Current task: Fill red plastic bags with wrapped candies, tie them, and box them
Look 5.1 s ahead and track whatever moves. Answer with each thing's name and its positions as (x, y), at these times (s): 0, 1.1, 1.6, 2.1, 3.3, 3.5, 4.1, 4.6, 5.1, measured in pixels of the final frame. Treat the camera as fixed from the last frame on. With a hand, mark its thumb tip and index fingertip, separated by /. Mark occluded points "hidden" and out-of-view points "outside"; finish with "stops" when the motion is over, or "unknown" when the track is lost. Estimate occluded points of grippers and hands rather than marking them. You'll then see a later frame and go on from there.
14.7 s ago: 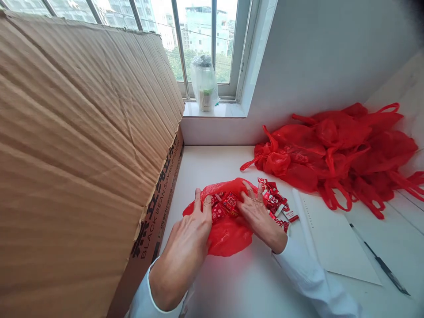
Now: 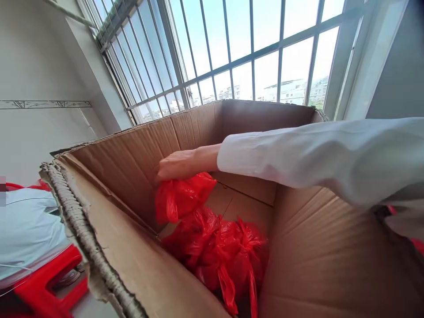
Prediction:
red plastic bag of candies: outside outside outside outside (357, 267) (358, 256) (349, 246) (361, 236) (359, 237)
right hand: (173, 166)/(185, 178) outside outside outside (373, 251)/(367, 255) (399, 243)/(397, 248) (356, 233)/(351, 232) (411, 235)/(394, 223) outside

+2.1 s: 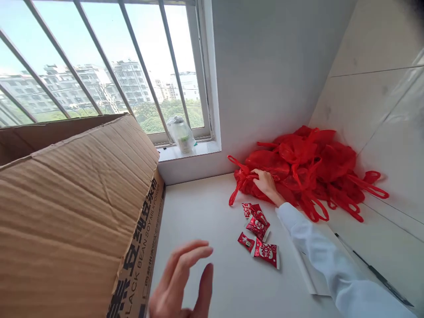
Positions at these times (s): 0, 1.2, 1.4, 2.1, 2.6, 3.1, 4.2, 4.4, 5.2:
red plastic bag of candies: (248, 182) (216, 252) (213, 245) (210, 239) (212, 229) (208, 234) (208, 238) (208, 245) (220, 243)
right hand: (253, 179)/(249, 174) (223, 231)/(221, 236) (230, 220)/(229, 225) (213, 224)/(211, 225) (234, 212)/(229, 205) (243, 200)/(242, 194) (240, 232)/(230, 203) (243, 233)/(230, 212) (245, 247)/(231, 218)

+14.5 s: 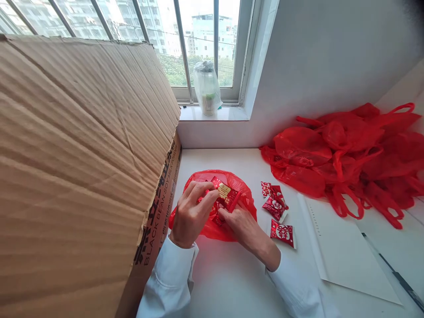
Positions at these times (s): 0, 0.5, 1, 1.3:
red plastic bag of candies: (215, 205) (222, 207) (231, 202) (231, 202)
red candy packet with gold label: (225, 193) (216, 186) (229, 196) (292, 177)
left hand: (213, 195)/(219, 197) (209, 188)/(213, 191) (221, 198)/(225, 200) (215, 194)/(215, 191)
right hand: (226, 218)/(221, 221) (238, 201)/(231, 205) (242, 190)/(230, 190) (299, 180)/(294, 175)

